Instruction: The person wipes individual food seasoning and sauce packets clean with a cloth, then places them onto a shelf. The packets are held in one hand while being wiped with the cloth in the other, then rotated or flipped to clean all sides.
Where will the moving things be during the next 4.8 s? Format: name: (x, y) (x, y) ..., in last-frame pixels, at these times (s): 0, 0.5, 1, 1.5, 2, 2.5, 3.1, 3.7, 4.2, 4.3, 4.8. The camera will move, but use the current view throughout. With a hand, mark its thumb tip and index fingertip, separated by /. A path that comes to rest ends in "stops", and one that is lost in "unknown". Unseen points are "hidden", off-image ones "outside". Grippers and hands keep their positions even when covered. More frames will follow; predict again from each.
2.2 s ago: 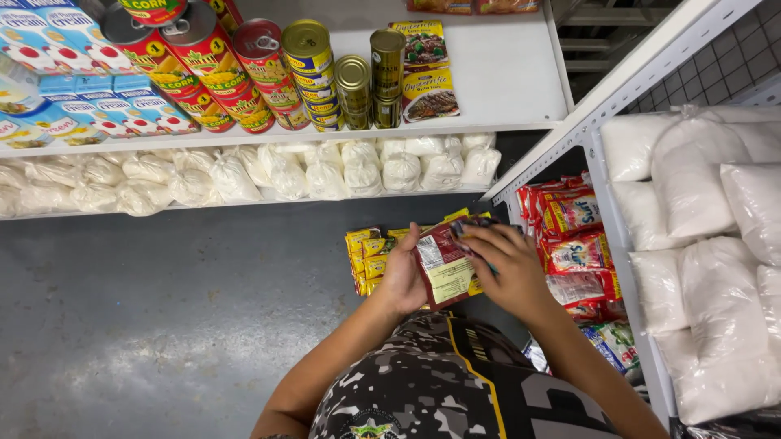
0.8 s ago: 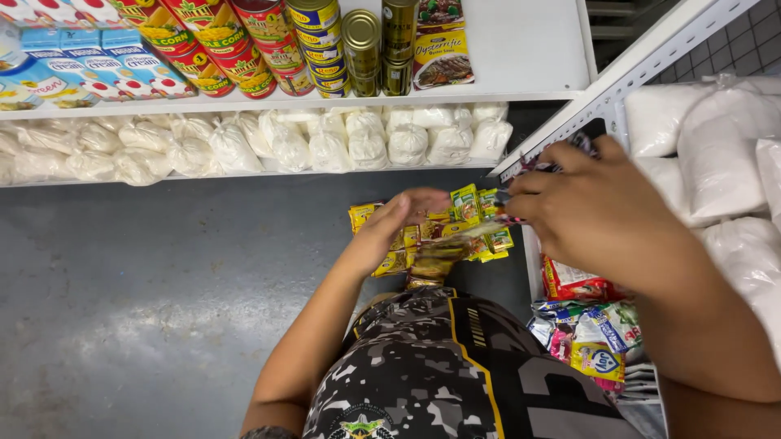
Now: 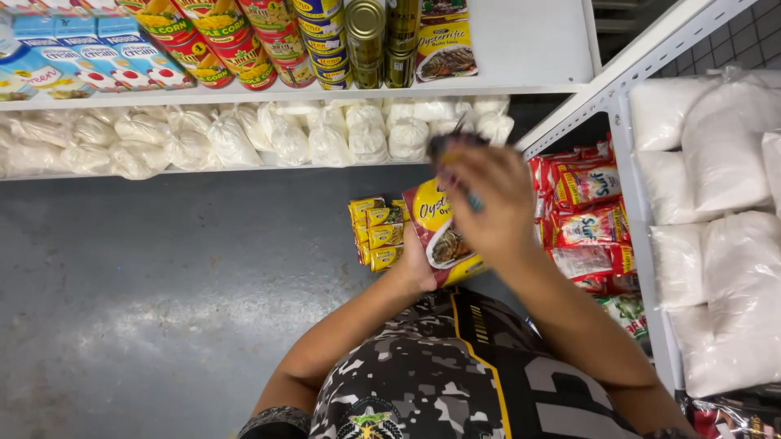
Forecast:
yellow and maroon oyster sauce packet strip: (442, 232) (445, 233) (453, 230) (464, 228) (463, 242) (461, 244) (452, 250) (452, 237) (451, 230) (449, 219) (441, 220)
dark patterned cloth: (456, 152) (466, 184) (482, 177) (494, 182) (490, 201) (486, 198) (468, 203) (455, 212) (450, 206) (448, 228) (441, 236)
left hand: (423, 203)/(464, 195) (431, 206)/(461, 201) (433, 199)/(468, 194) (436, 202)/(467, 202) (443, 209)/(479, 207) (440, 209)/(475, 209) (442, 205)/(478, 201) (432, 212)/(464, 212) (427, 208)/(460, 200) (418, 193)/(467, 184) (412, 196)/(464, 186)
right hand: (447, 182)/(447, 164) (454, 223)/(454, 204) (466, 213)/(464, 200) (481, 230)/(466, 215) (475, 236)/(471, 223) (469, 239)/(465, 224) (455, 237)/(453, 223) (447, 250)/(443, 235) (444, 243)/(438, 228) (446, 267)/(435, 251) (443, 275)/(431, 264)

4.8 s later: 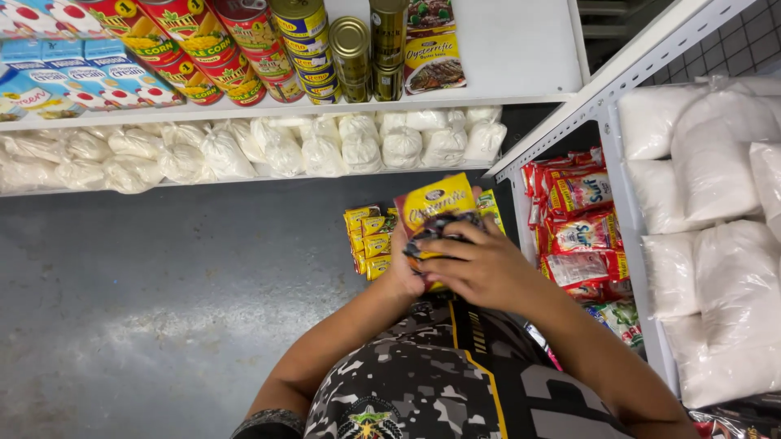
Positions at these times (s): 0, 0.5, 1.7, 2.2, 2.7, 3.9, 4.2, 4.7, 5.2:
yellow and maroon oyster sauce packet strip: (439, 219) (436, 215) (448, 230) (446, 223) (443, 231) (442, 222) (439, 214) (444, 213) (432, 202)
dark patterned cloth: (438, 235) (442, 227) (485, 209) (467, 228) (452, 232) (480, 193) (435, 220) (438, 225) (430, 210)
left hand: (410, 195)/(462, 185) (409, 185)/(458, 173) (428, 192)/(469, 187) (416, 180)/(470, 175) (420, 197)/(465, 193) (416, 190)/(455, 186) (414, 194)/(464, 181) (423, 185)/(472, 176) (398, 178)/(456, 172)
right hand: (440, 274)/(428, 264) (441, 267)/(425, 252) (474, 242)/(466, 232) (461, 261)/(455, 249) (452, 263)/(444, 253) (467, 226)/(461, 216) (431, 258)/(423, 245) (434, 263)/(424, 250) (421, 247)/(415, 231)

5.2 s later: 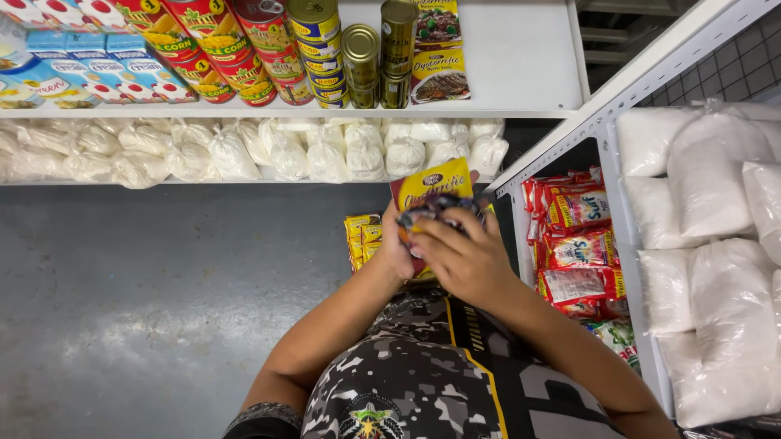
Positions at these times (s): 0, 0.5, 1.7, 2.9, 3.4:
yellow and maroon oyster sauce packet strip: (436, 207) (443, 216) (469, 229) (448, 214) (456, 210)
dark patterned cloth: (434, 215) hidden hidden (419, 234) (432, 218)
left hand: (404, 183)/(460, 179) (410, 171)/(454, 152) (443, 218)/(480, 228) (427, 214)/(460, 217) (422, 227)/(447, 215)
right hand: (424, 250)/(419, 234) (478, 208)/(465, 204) (495, 203)/(477, 189) (424, 268)/(419, 244) (434, 250)/(430, 227)

